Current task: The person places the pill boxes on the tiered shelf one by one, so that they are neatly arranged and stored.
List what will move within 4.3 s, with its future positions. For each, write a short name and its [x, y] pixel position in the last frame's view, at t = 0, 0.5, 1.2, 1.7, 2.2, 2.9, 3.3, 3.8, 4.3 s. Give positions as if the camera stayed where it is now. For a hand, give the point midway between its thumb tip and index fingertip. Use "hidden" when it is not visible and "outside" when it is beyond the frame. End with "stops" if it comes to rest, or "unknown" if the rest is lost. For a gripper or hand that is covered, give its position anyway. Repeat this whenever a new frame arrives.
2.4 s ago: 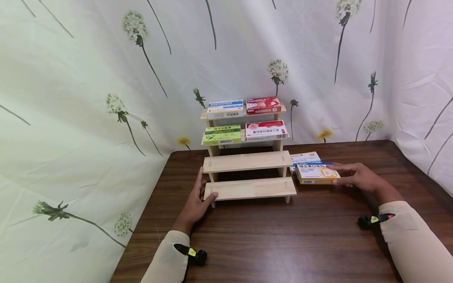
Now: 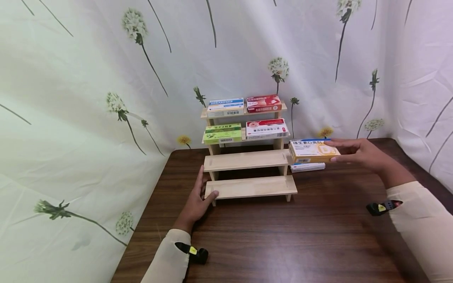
orange and white vitamin D box: [314, 150] [300, 151] [278, 153] [263, 156] [250, 157] [235, 158] [230, 159] [226, 159] [224, 159]
right hand: [319, 151] [305, 152] [282, 151] [267, 155] [253, 157] [238, 157] [232, 157] [228, 157] [226, 156]

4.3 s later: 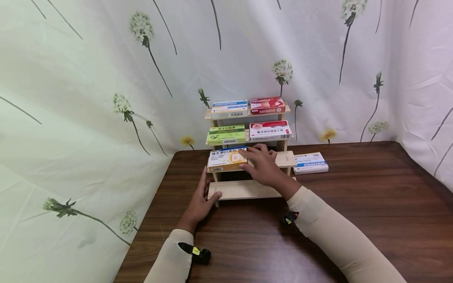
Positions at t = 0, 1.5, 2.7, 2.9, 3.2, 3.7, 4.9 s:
right hand: [230, 157] [232, 158] [258, 162] [261, 161] [268, 162] [282, 159] [302, 155]

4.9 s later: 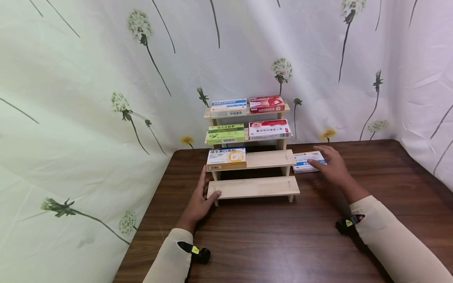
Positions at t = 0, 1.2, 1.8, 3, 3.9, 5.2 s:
white and blue pill box: [309, 161] [309, 162] [309, 162] [309, 162] [310, 161] [316, 148]
right hand: [301, 154] [306, 161] [305, 163] [306, 164] [307, 162] [314, 152]

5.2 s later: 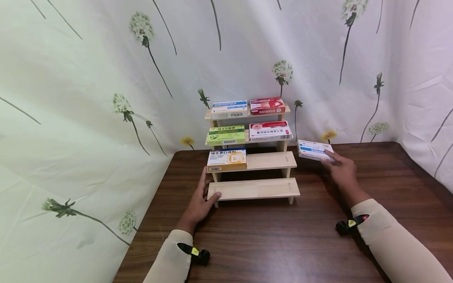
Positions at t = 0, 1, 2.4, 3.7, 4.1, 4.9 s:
white and blue pill box: [316, 150] [322, 146] [316, 155] [291, 158] [283, 158] [276, 157]
right hand: [314, 154] [321, 149] [317, 159] [292, 163] [285, 163] [277, 162]

